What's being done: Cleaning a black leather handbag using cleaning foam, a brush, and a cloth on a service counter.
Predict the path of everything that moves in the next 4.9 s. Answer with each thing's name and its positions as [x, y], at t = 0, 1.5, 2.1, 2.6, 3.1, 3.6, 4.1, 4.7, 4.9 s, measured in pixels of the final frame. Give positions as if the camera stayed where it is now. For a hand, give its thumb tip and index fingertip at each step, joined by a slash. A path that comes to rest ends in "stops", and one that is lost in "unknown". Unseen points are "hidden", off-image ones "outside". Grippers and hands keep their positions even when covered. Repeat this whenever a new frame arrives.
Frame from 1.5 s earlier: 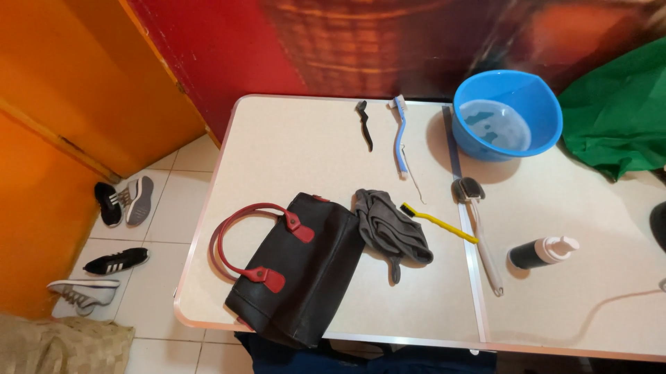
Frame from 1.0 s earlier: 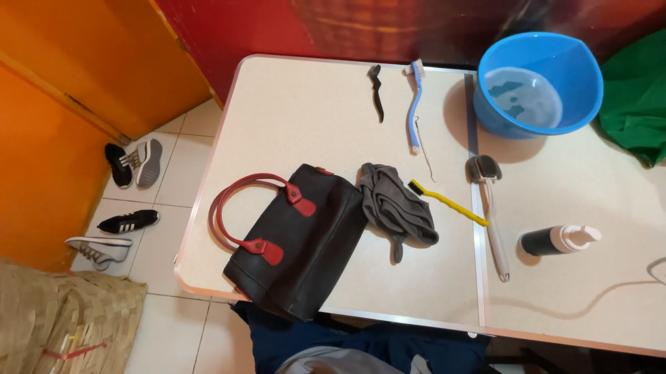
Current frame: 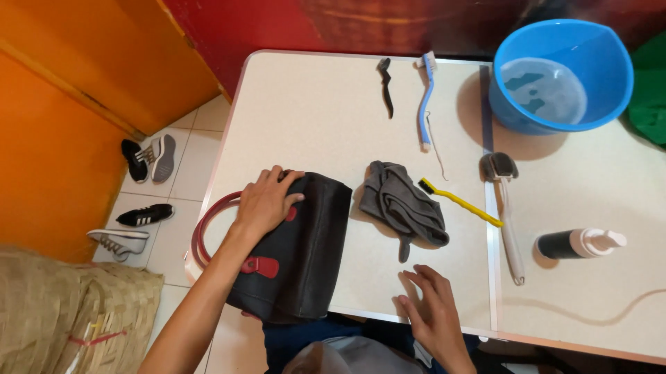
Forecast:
black leather handbag with red handles: [291, 247] [297, 205] [298, 218] [305, 227] [299, 228] [314, 227] stops
black foam pump bottle with white top: [579, 244] [579, 244] [579, 244] [556, 245] [384, 175] [335, 228] [368, 240] [562, 235] [562, 235]
left hand: [300, 195]/[299, 175] [253, 224]/[227, 205] [239, 230]/[205, 217] [254, 226]/[235, 213] [259, 240]/[226, 230] [276, 246]/[244, 238] [275, 246]/[243, 237] [276, 255]/[246, 236] [274, 254]/[244, 236]
right hand: [401, 296]/[403, 274] [429, 268]/[435, 256] [545, 219]/[587, 210] [528, 223]/[596, 233] [362, 183]/[380, 143] [320, 249]/[313, 221] [348, 249]/[359, 210] [552, 214]/[618, 228] [510, 217]/[507, 211]

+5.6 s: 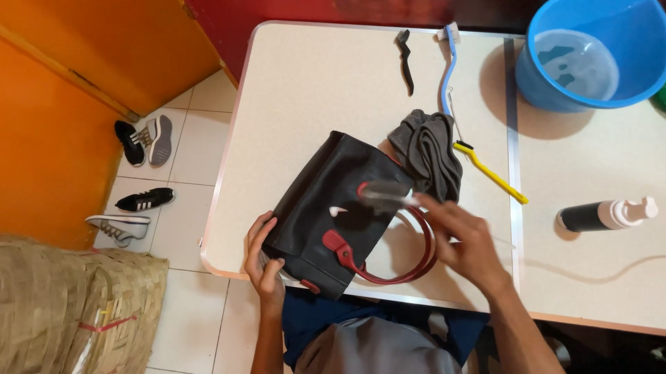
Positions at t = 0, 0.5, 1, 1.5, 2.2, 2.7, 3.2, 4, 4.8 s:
white-handled scrub brush with grey head: [418, 202] [392, 199] [391, 202] [387, 198] [392, 178] [405, 176] [403, 180] [429, 153] [400, 181]
left hand: [280, 260]/[274, 221] [306, 240]/[278, 218] [302, 238]/[278, 219] [298, 238]/[277, 221] [294, 237]/[276, 220] [296, 239]/[278, 221] [297, 239]/[277, 221] [297, 239]/[278, 221] [291, 239]/[277, 219]
right hand: [440, 220]/[426, 195] [387, 200]/[368, 200] [385, 197]/[362, 196] [387, 200]/[355, 196] [391, 178]/[365, 169] [406, 177]/[377, 167] [404, 180]/[377, 165] [417, 159]/[393, 140] [388, 190]/[365, 178]

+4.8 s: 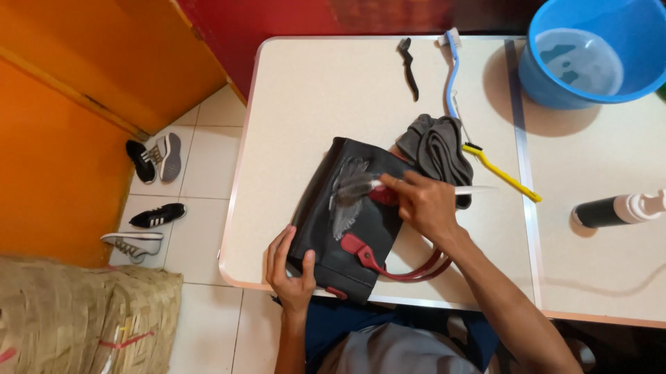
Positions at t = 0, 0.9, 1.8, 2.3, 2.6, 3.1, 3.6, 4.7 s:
white-handled scrub brush with grey head: [411, 188] [377, 223] [398, 207] [384, 225] [398, 230] [421, 200] [396, 223] [407, 205]
right hand: [399, 197]/[376, 187] [383, 223]/[350, 208] [395, 207]/[364, 197] [387, 230]/[353, 214] [400, 233]/[356, 212] [398, 208]/[374, 188] [379, 219]/[357, 216] [401, 211]/[375, 194]

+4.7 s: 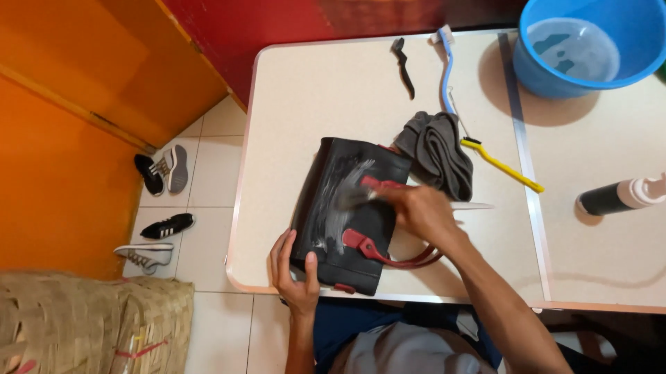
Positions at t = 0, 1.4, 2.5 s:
white-handled scrub brush with grey head: [409, 201] [392, 181] [399, 174]
right hand: [403, 207]/[377, 191] [386, 194]/[365, 165] [393, 176]/[361, 154]

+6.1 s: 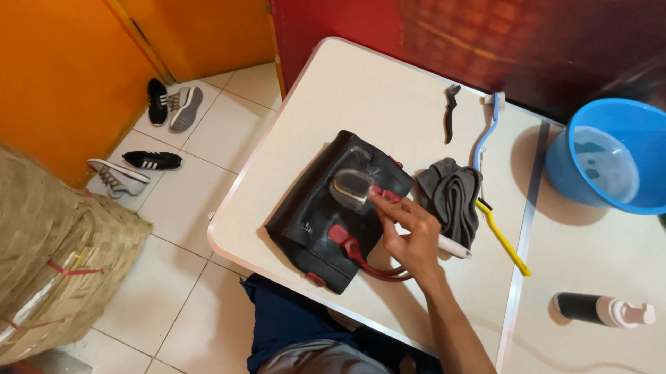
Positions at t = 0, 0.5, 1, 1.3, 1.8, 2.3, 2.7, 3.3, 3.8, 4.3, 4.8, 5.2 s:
white-handled scrub brush with grey head: [399, 216] [389, 225] [386, 225] [395, 213] [398, 201] [403, 185] [406, 172] [379, 208] [368, 229] [397, 194] [367, 226] [393, 201]
left hand: [285, 339]/[269, 373] [287, 218]/[294, 202] [269, 213]/[296, 203] [275, 215]/[297, 204] [284, 220]/[299, 205] [294, 220]/[300, 205] [294, 219]/[299, 206] [280, 215]/[299, 204] [273, 212]/[299, 202] stops
right hand: [380, 215]/[369, 204] [373, 223]/[361, 209] [370, 225]/[352, 215] [371, 223]/[354, 214] [387, 200]/[370, 188] [393, 180]/[377, 165] [389, 172]/[376, 157] [371, 209]/[357, 196] [362, 227]/[340, 216] [377, 202]/[359, 189] [368, 226]/[347, 215] [381, 207]/[360, 189]

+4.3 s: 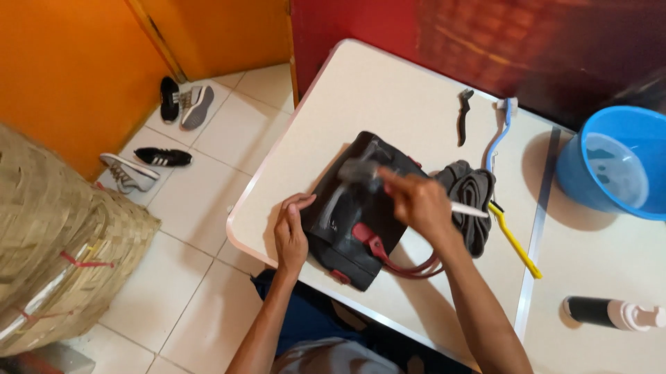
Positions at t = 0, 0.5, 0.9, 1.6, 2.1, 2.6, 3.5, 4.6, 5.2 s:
white-handled scrub brush with grey head: [412, 192] [382, 222] [408, 198] [425, 167] [423, 165] [387, 210] [382, 234] [382, 229] [385, 212]
right hand: [392, 199]/[375, 186] [383, 222]/[363, 210] [396, 205]/[376, 186] [401, 167]/[390, 154] [403, 162]/[393, 148] [379, 212]/[364, 202] [374, 230]/[348, 219] [380, 224]/[364, 215] [378, 209]/[364, 200]

